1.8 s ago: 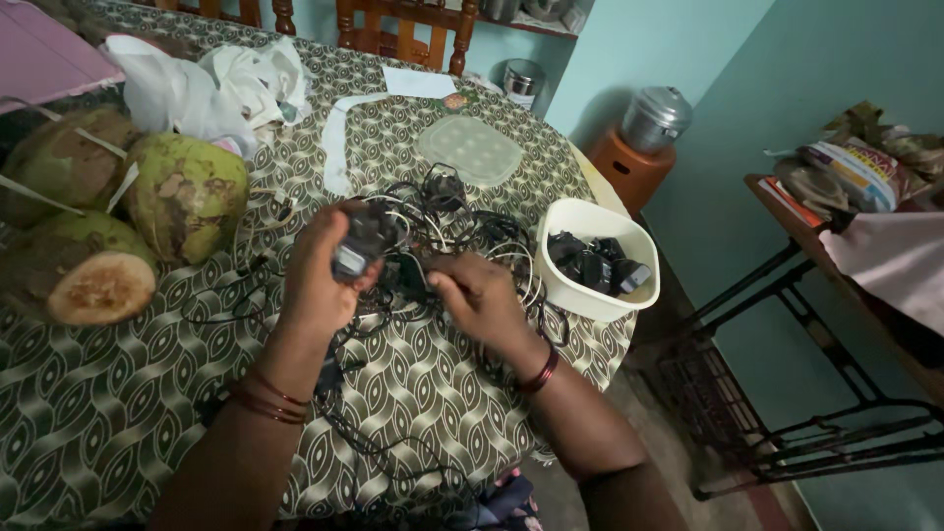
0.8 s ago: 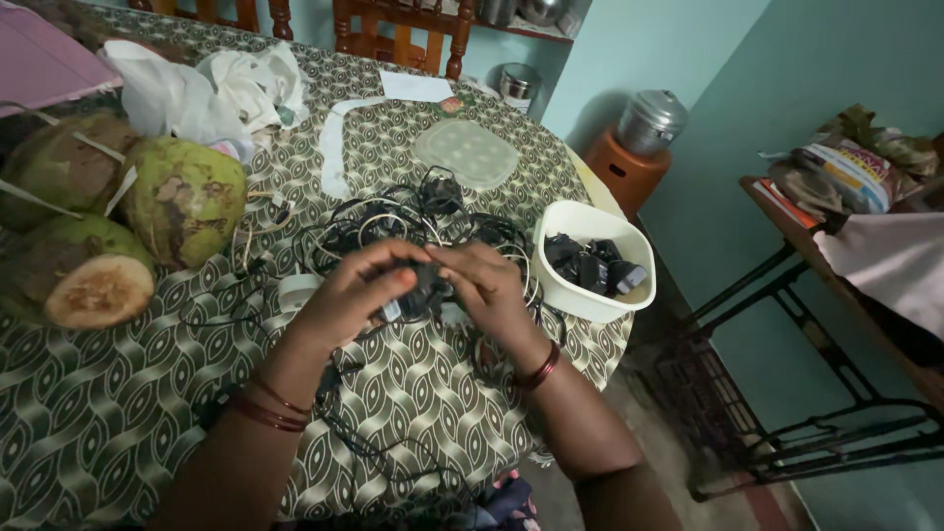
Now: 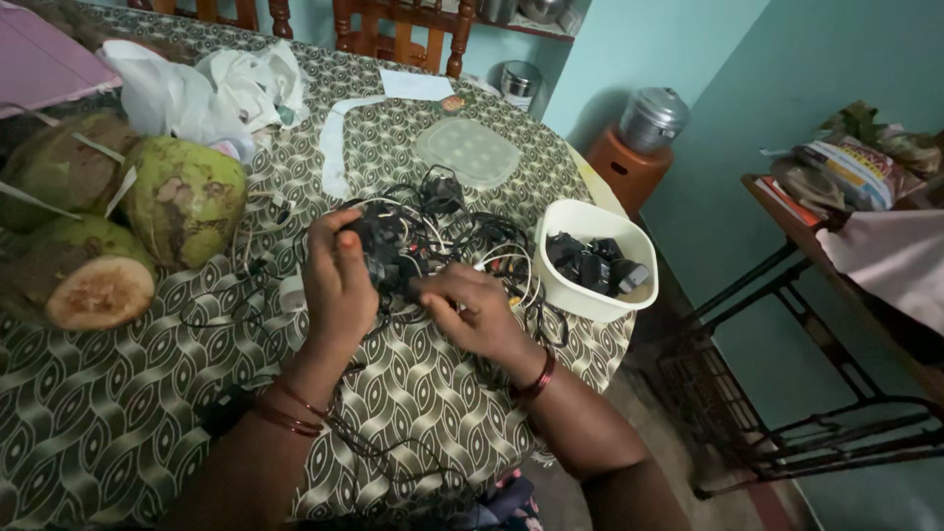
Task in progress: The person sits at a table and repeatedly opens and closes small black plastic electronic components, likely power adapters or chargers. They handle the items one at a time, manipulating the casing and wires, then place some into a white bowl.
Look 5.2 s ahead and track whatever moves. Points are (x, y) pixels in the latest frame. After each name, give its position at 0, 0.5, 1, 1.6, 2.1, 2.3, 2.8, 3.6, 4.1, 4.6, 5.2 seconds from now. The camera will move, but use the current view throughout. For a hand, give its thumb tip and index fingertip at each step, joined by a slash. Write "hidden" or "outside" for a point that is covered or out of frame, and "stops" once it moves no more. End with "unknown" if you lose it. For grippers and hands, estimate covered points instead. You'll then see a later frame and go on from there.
black power adapter with cord: (378, 248) (418, 290) (413, 288) (327, 243) (421, 285) (405, 280) (396, 273) (392, 266) (414, 291) (395, 268) (405, 263)
left hand: (353, 234)/(354, 218) (435, 288)/(433, 277) (405, 267)/(414, 258) (337, 221)/(324, 206) (438, 306)/(428, 263) (421, 293)/(423, 269) (381, 246)/(378, 231) (422, 268)/(401, 243) (430, 284)/(433, 280) (369, 238)/(379, 238) (430, 260)/(410, 243)
right hand: (426, 300)/(418, 290) (449, 287)/(441, 282) (450, 273)/(441, 260) (416, 309)/(409, 297) (455, 269)/(453, 263) (450, 268)/(449, 261) (427, 294)/(427, 272) (451, 296)/(438, 291) (464, 259)/(460, 253) (433, 275)/(425, 254) (425, 298)/(432, 287)

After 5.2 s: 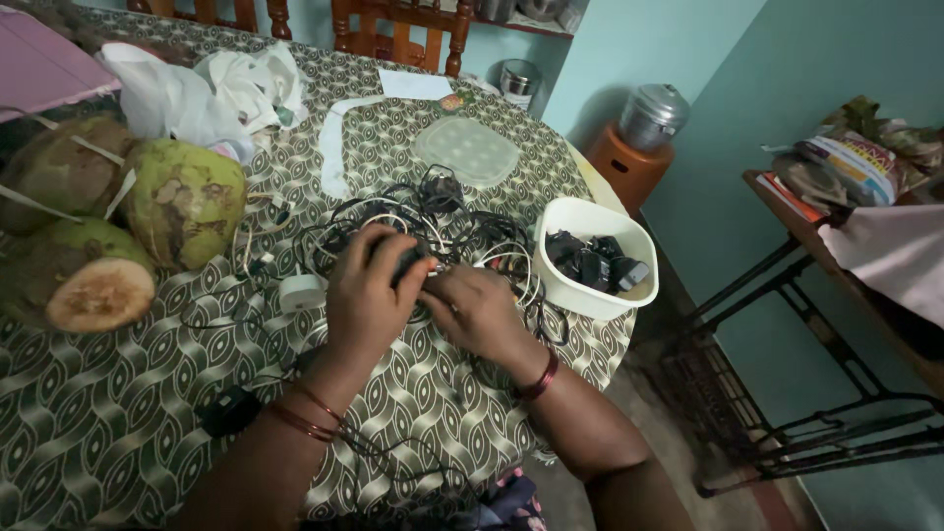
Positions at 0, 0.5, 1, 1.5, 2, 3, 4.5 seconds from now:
black power adapter with cord: (404, 263) (423, 292) (315, 233) (358, 257) (379, 262) (388, 272) (406, 295)
left hand: (429, 259)/(408, 243) (433, 303)/(435, 290) (267, 206)/(314, 208) (354, 226)/(349, 219) (400, 261)/(391, 247) (352, 238)/(384, 244) (408, 266)/(426, 257)
right hand: (425, 297)/(431, 287) (453, 271)/(452, 262) (417, 321)/(391, 307) (450, 290)/(424, 274) (444, 287)/(448, 231) (424, 333)/(386, 320) (443, 282)/(442, 271)

